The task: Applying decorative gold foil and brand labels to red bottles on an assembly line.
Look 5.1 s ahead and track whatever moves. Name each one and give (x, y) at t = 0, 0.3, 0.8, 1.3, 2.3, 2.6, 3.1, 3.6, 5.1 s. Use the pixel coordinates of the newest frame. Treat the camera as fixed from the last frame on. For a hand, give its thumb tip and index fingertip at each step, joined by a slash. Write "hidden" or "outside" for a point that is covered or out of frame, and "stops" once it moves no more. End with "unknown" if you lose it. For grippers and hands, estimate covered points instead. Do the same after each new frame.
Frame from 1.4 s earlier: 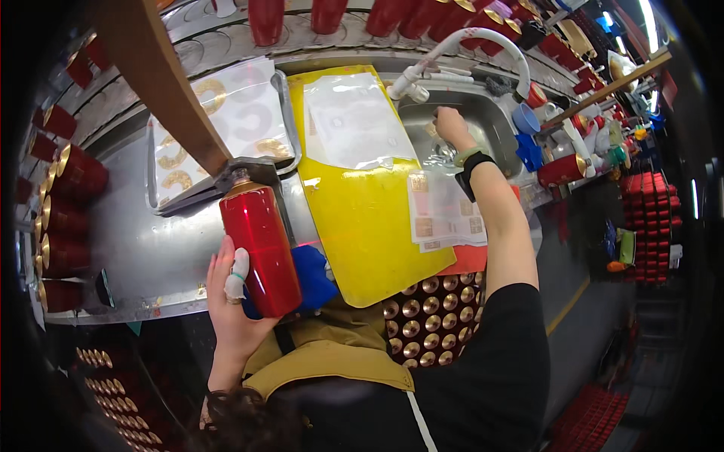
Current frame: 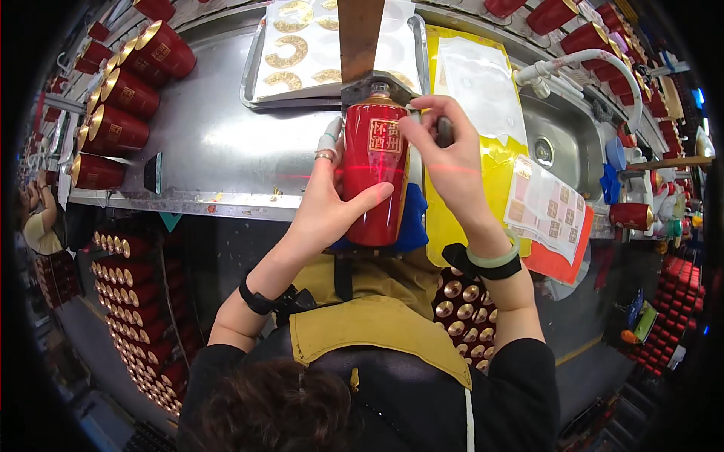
dark flat scraper: (443, 130) (431, 138) (435, 146) (432, 145) (432, 149) (432, 146) (408, 214) (395, 241) (397, 239)
right hand: (398, 129)/(406, 119) (385, 132)/(407, 126) (392, 136)/(410, 131) (387, 136)/(408, 131) (388, 142)/(408, 135) (388, 137)/(408, 130) (415, 193)/(415, 170) (398, 228)/(395, 209) (403, 220)/(401, 205)

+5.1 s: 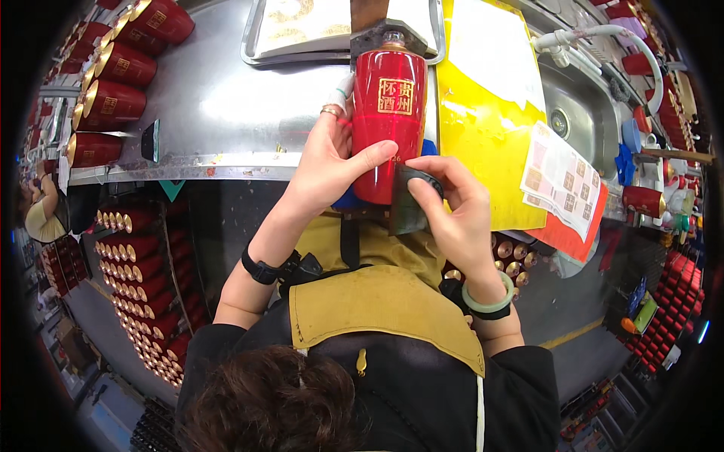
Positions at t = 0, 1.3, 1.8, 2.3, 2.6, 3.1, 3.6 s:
dark flat scraper: (411, 200) (441, 111) (440, 108) (436, 82) (370, 32) (402, 108) hidden
right hand: (417, 180)/(415, 163) (402, 103)/(416, 100) (391, 108)/(416, 99) (437, 98)/(431, 72) (414, 73)/(399, 53) (418, 125)/(399, 127) (366, 173)/(361, 165)

